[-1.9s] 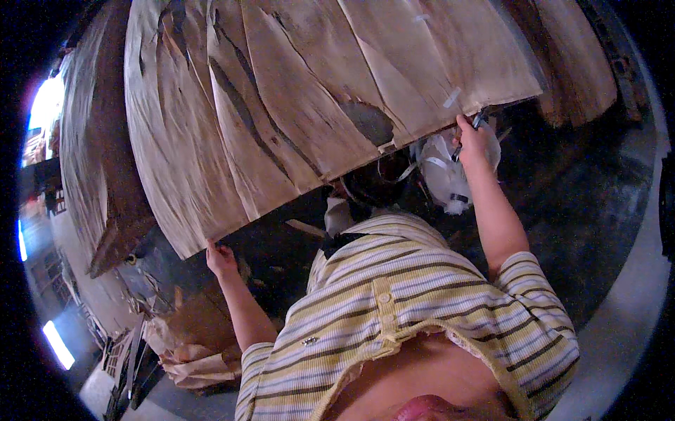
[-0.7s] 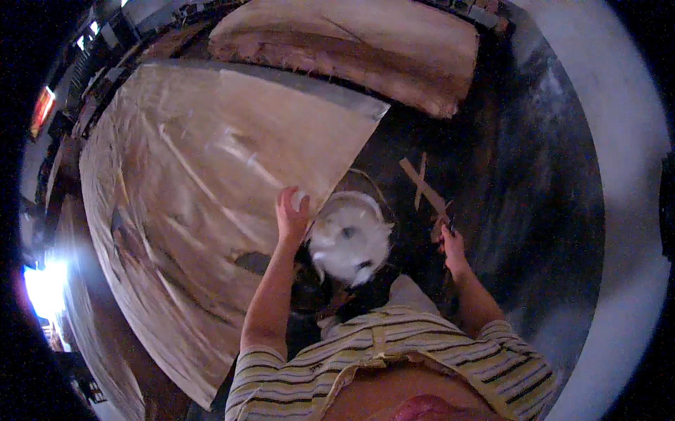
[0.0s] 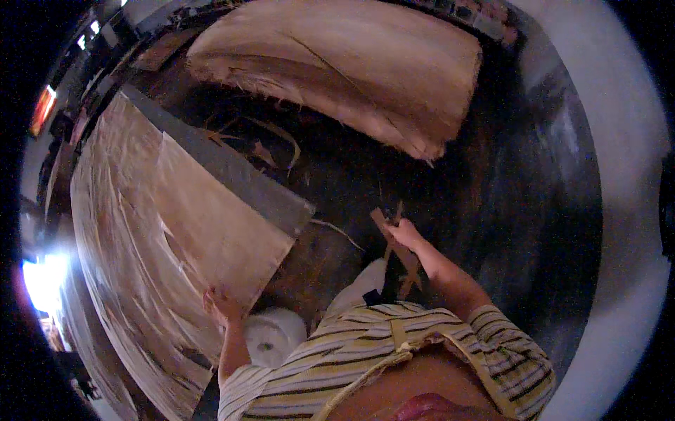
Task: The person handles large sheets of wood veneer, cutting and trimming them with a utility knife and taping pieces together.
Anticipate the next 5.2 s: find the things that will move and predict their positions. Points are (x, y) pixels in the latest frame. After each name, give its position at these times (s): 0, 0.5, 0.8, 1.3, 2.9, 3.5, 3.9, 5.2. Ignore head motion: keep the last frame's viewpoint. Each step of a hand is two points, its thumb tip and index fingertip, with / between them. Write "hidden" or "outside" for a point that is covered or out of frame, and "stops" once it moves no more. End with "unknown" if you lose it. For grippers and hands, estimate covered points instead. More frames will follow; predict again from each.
long bamboo-handled broom: (346, 81) (346, 81) (346, 81) (355, 60) (203, 105) (182, 53) (182, 41) (331, 23)
dark utility knife: (392, 221) (426, 159) (401, 131) (392, 122) hidden hidden (204, 76) (306, 74)
bunch of veneer scraps: (399, 247) (399, 247) (399, 247) (399, 247) hidden hidden hidden (391, 196)
left hand: (224, 293)/(212, 290) (278, 247)/(261, 241) (292, 231)/(274, 231) (302, 236)/(279, 236) unknown
right hand: (384, 224)/(390, 231) (423, 166)/(421, 162) (400, 134)/(402, 126) (388, 123)/(389, 120) (199, 90)/(194, 91) (184, 83)/(180, 87) (205, 73)/(201, 76) (317, 70)/(314, 81)

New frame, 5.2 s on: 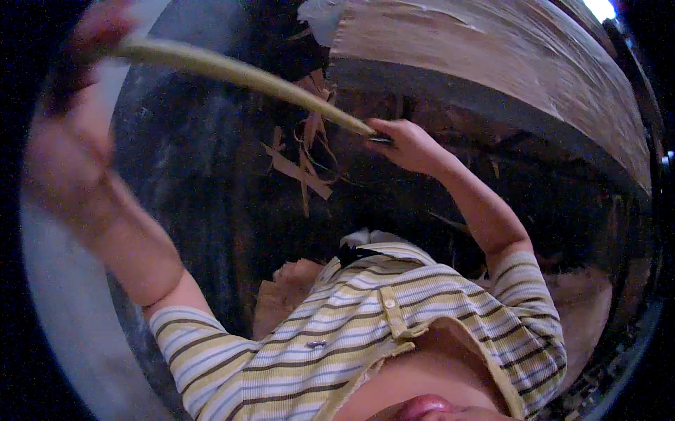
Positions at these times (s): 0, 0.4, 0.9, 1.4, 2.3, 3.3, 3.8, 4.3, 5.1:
long bamboo-handled broom: (316, 105) (343, 81) (182, 42) outside outside outside outside outside outside
dark utility knife: (380, 138) (385, 136) (213, 72) (280, 4) outside outside outside outside outside
bunch of veneer scraps: (302, 158) (279, 172) (241, 92) (268, 36) outside outside outside outside hidden
left hand: (94, 18)/outside (288, 34)/(292, 37) outside outside outside outside outside outside unknown
right hand: (368, 145)/(364, 131) (381, 141)/(375, 135) (205, 83)/(210, 83) (276, 10)/(277, 10) outside outside outside outside outside

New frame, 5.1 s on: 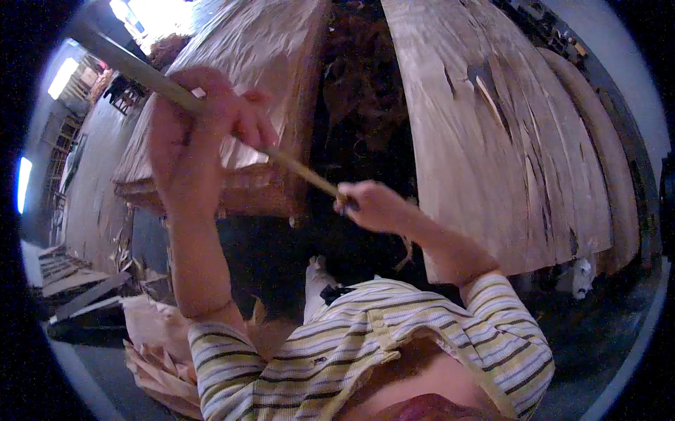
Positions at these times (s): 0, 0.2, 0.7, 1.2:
long bamboo-handled broom: (301, 171) (285, 170) (233, 119) (310, 38)
dark utility knife: (348, 205) (336, 211) (306, 143) hidden
left hand: (235, 101)/(226, 89) (237, 119)/(238, 110) (115, 98)/(123, 93) (274, 54)/(274, 51)
right hand: (345, 202)/(344, 197) (335, 213)/(333, 211) (307, 144)/(304, 140) (330, 23)/(329, 21)

